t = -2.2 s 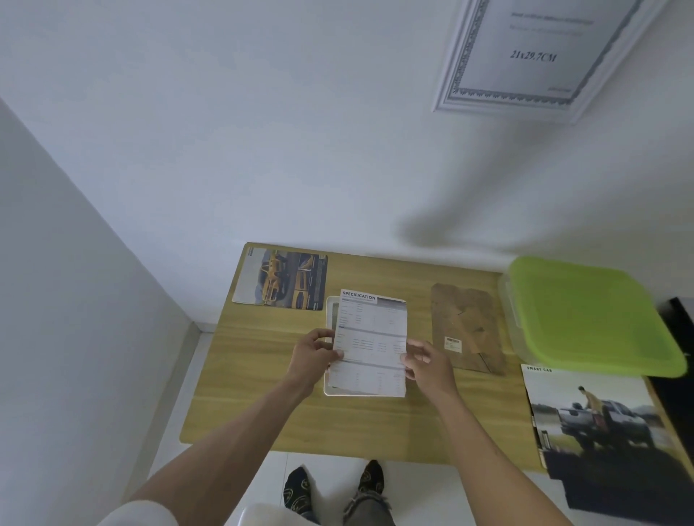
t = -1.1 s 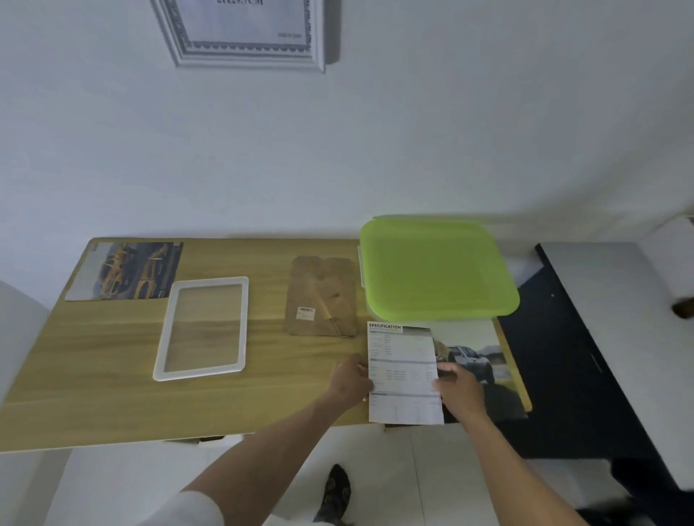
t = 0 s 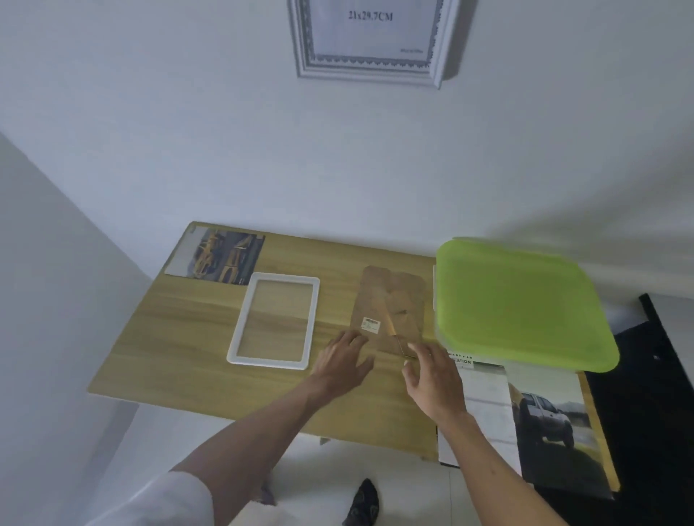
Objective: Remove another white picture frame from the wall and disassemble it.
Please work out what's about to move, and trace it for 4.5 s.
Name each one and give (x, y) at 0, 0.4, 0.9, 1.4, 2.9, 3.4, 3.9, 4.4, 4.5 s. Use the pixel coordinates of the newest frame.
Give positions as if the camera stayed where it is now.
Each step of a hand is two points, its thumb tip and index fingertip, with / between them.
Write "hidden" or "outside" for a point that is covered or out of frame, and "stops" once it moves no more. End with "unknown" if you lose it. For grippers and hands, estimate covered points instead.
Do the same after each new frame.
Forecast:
yellow truck picture: (215, 255) (215, 255) (215, 255) (215, 254) (266, 262) (274, 317) (269, 319) (265, 318) (263, 318)
left hand: (374, 355)/(367, 337) (265, 299)/(263, 290) (192, 269)/(192, 247) (192, 279)/(190, 264) (233, 269)/(233, 255) (244, 319)/(243, 301) (243, 315)/(240, 307) (239, 307)/(238, 296) (245, 302)/(241, 291)
right hand: (410, 369)/(413, 353) (311, 314)/(314, 301) (217, 272)/(227, 253) (218, 281)/(224, 269) (290, 270)/(303, 258) (299, 318)/(312, 303) (291, 319)/(305, 301) (297, 318)/(309, 298) (310, 316)/(325, 299)

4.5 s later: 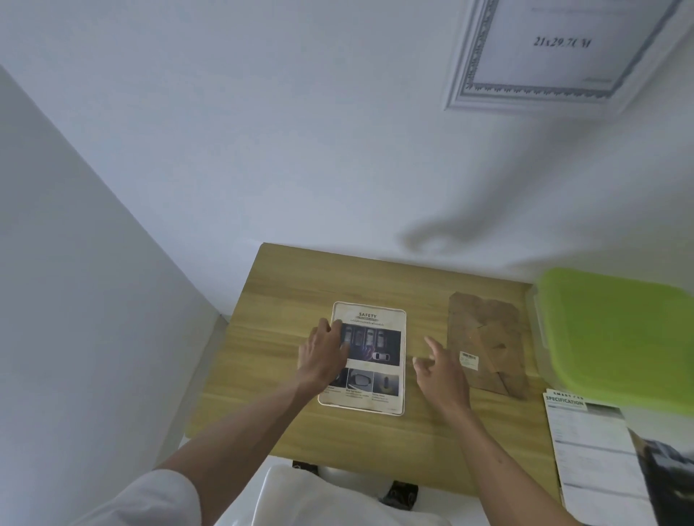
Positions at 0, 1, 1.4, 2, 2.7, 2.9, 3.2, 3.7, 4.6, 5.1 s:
small white picture frame: (365, 358) (365, 358) (365, 358) (365, 358) (365, 358) (365, 358) (365, 358) (365, 358) (362, 363) (374, 346)
brown backing board: (487, 343) (476, 343) (402, 333) (369, 354) (366, 362) (366, 362) (364, 363) (365, 363) (363, 362) (376, 345)
left hand: (348, 340)/(339, 326) (443, 345)/(445, 338) (369, 354)/(374, 326) (328, 372)/(338, 361) (331, 393)/(326, 368) (330, 397)/(329, 359) (332, 401)/(329, 354) (329, 407)/(342, 323) (343, 405)/(331, 333) (344, 348)/(347, 333)
right hand: (417, 356)/(427, 335) (503, 364)/(515, 355) (435, 373)/(447, 342) (394, 392)/(410, 357) (394, 398)/(406, 367) (390, 402)/(407, 366) (389, 400)/(400, 350) (389, 407)/(389, 330) (376, 398)/(393, 348) (396, 350)/(401, 334)

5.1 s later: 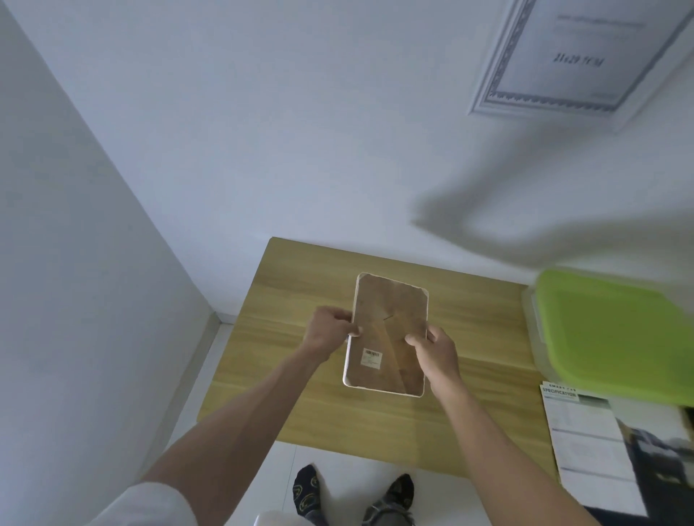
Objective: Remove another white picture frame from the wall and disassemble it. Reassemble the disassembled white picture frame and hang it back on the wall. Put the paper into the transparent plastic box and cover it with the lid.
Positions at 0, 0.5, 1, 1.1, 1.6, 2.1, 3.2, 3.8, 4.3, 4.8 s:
yellow truck picture: hidden hidden (653, 286) outside outside outside outside outside outside outside
small white picture frame: (388, 335) (467, 298) (677, 293) outside outside outside outside outside outside outside
brown backing board: (388, 335) (474, 306) hidden hidden hidden hidden hidden hidden hidden hidden
left hand: (361, 336)/(362, 322) (469, 298)/(474, 288) (660, 268)/(643, 226) (677, 224)/(639, 174) outside outside outside outside outside (621, 302)/(580, 286)
right hand: (410, 339)/(413, 324) (471, 256)/(473, 238) outside outside outside outside outside outside outside outside

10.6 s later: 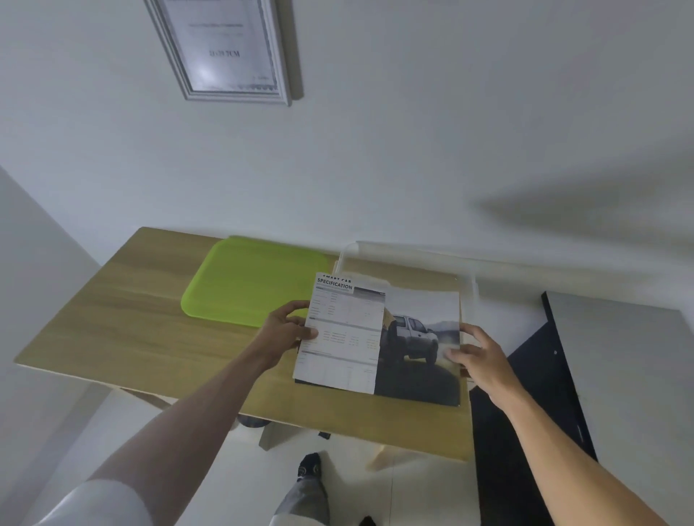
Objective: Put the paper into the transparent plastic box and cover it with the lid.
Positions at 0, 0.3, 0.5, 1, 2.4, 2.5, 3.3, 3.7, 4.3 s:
white specification sheet: (342, 334) (367, 286) (373, 280) (373, 302) (377, 300) (377, 300) (377, 300) (377, 300) hidden
green plastic lid: (257, 282) (257, 282) (257, 282) (257, 282) (257, 282) (257, 282) (248, 286) (252, 272) (380, 292)
large car brochure page: (397, 343) (417, 295) (417, 288) (412, 308) (422, 313) (422, 313) (422, 313) (422, 313) hidden
left hand: (315, 338)/(315, 310) (342, 287)/(344, 266) (348, 280)/(352, 261) (351, 299)/(349, 269) (249, 294)/(231, 282) (231, 292)/(213, 281) (199, 284)/(187, 282) (195, 275)/(192, 270) (324, 289)/(316, 283)
right hand: (447, 354)/(451, 331) (461, 304)/(470, 285) (461, 295)/(467, 279) (447, 311)/(458, 299) (310, 284)/(326, 265) (291, 280)/(309, 263) (279, 298)/(304, 301) (285, 285)/(316, 282) (429, 313)/(447, 305)

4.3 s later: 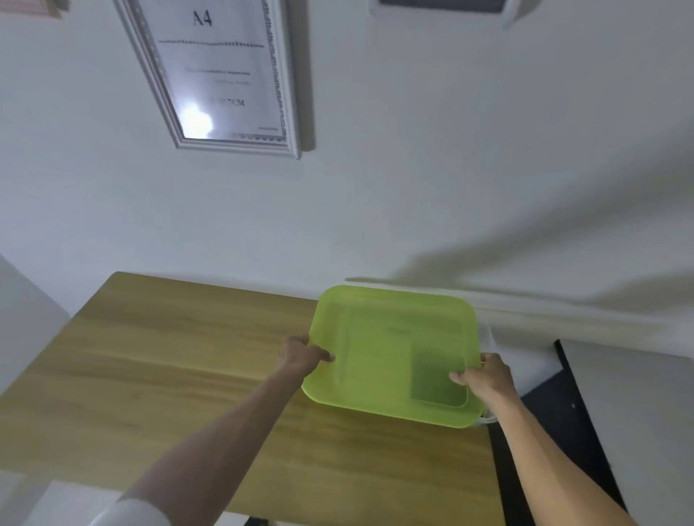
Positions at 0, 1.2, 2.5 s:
green plastic lid: (395, 355) (421, 355) (417, 355)
left hand: (336, 359)/(324, 348) (368, 360)/(343, 352) (404, 347)/(375, 313)
right hand: (450, 379)/(467, 368) (478, 378)/(496, 378) (449, 344)/(467, 319)

